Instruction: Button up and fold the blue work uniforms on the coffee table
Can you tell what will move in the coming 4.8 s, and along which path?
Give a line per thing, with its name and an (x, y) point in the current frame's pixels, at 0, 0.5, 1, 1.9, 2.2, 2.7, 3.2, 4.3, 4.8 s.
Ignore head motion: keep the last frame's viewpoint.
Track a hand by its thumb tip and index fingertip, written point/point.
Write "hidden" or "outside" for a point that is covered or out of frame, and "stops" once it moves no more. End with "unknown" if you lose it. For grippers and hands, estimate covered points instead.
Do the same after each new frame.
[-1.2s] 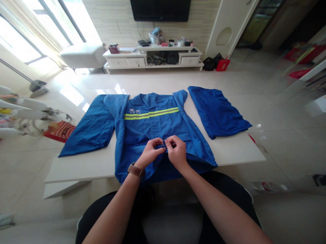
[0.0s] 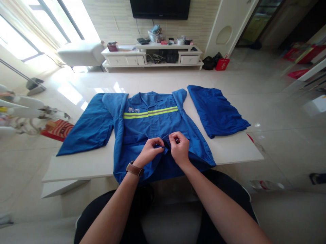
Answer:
left hand: (164, 150)/(164, 148) (167, 158)/(165, 159) (161, 147)/(157, 150) (159, 151)/(158, 153) (159, 153)/(157, 155) (162, 162)/(162, 163) (163, 158)/(160, 158) (158, 151)/(158, 154) (158, 152)/(158, 155)
right hand: (171, 135)/(170, 140) (179, 129)/(180, 136) (165, 140)/(174, 147) (160, 147)/(161, 145) (160, 147)/(162, 145) (165, 157)/(163, 151) (168, 151)/(165, 153) (163, 150)/(162, 151) (164, 147)/(165, 151)

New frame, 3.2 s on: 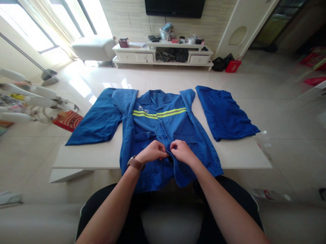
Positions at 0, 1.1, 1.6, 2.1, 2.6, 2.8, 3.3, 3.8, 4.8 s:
left hand: (168, 156)/(165, 156) (163, 149)/(163, 152) (164, 150)/(163, 153) (162, 150)/(162, 152) (163, 148)/(161, 152) (164, 148)/(161, 152) (163, 147)/(162, 151) (165, 148)/(166, 151) (163, 142)/(160, 144)
right hand: (173, 150)/(170, 151) (169, 148)/(167, 150) (169, 146)/(170, 150) (169, 145)/(166, 147) (169, 146)/(166, 145) (167, 147)/(166, 146) (168, 145)/(166, 146) (172, 144)/(170, 145) (167, 158)/(173, 162)

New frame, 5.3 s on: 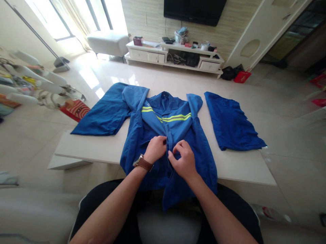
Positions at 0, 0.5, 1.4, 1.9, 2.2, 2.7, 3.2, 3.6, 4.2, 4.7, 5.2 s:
left hand: (166, 144)/(167, 149) (172, 151)/(170, 156) (170, 143)/(174, 141) (168, 144)/(172, 142) (167, 144)/(172, 142) (172, 144)/(172, 141) (169, 144)/(173, 140) (170, 143)/(174, 139) (170, 145)/(174, 141) (168, 145)/(172, 139) (170, 150)/(171, 148)
right hand: (171, 152)/(175, 157) (184, 147)/(180, 146) (178, 142)/(175, 145) (175, 142)/(173, 143) (175, 142)/(174, 143) (176, 141)/(175, 144) (175, 144)/(174, 145) (177, 143)/(176, 144) (176, 143)/(176, 144) (179, 141)/(179, 140) (183, 142)/(179, 144)

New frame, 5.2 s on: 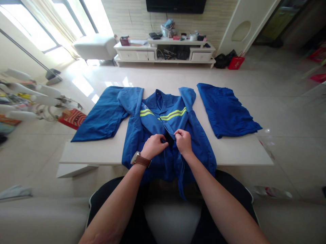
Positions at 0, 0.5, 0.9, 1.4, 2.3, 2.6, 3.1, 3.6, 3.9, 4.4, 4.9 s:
left hand: (166, 144)/(167, 142) (167, 142)/(167, 141) (168, 142)/(167, 141) (164, 138)/(160, 129) (165, 138)/(169, 140) (164, 139)/(169, 139) (164, 139)/(168, 140) (168, 137)/(168, 136) (166, 136)/(167, 132) stops
right hand: (177, 135)/(174, 137) (173, 137)/(171, 139) (172, 137)/(171, 139) (174, 139)/(174, 141) (169, 136)/(173, 133) (173, 138)/(172, 133) (168, 139)/(169, 135) (172, 136)/(169, 137) stops

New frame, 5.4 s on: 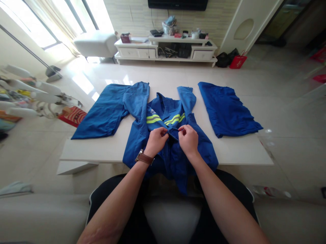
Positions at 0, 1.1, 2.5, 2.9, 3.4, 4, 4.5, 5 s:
blue work jacket with yellow reflective stripes: (170, 133) (169, 133) (168, 134) (170, 134) (168, 135) (167, 136) (166, 138) (167, 139)
left hand: (166, 134)/(169, 133) (168, 135)/(171, 136) (167, 136)/(170, 134) (169, 138)/(172, 136) (166, 150)/(164, 150) (167, 138)/(161, 135) (162, 138)/(163, 140) (167, 141)/(170, 141)
right hand: (182, 132)/(177, 132) (175, 131)/(174, 135) (171, 137)/(171, 138) (182, 131)/(178, 131) (174, 138)/(175, 139) (174, 146)/(178, 145) (167, 138)/(173, 139) (173, 138)/(173, 136)

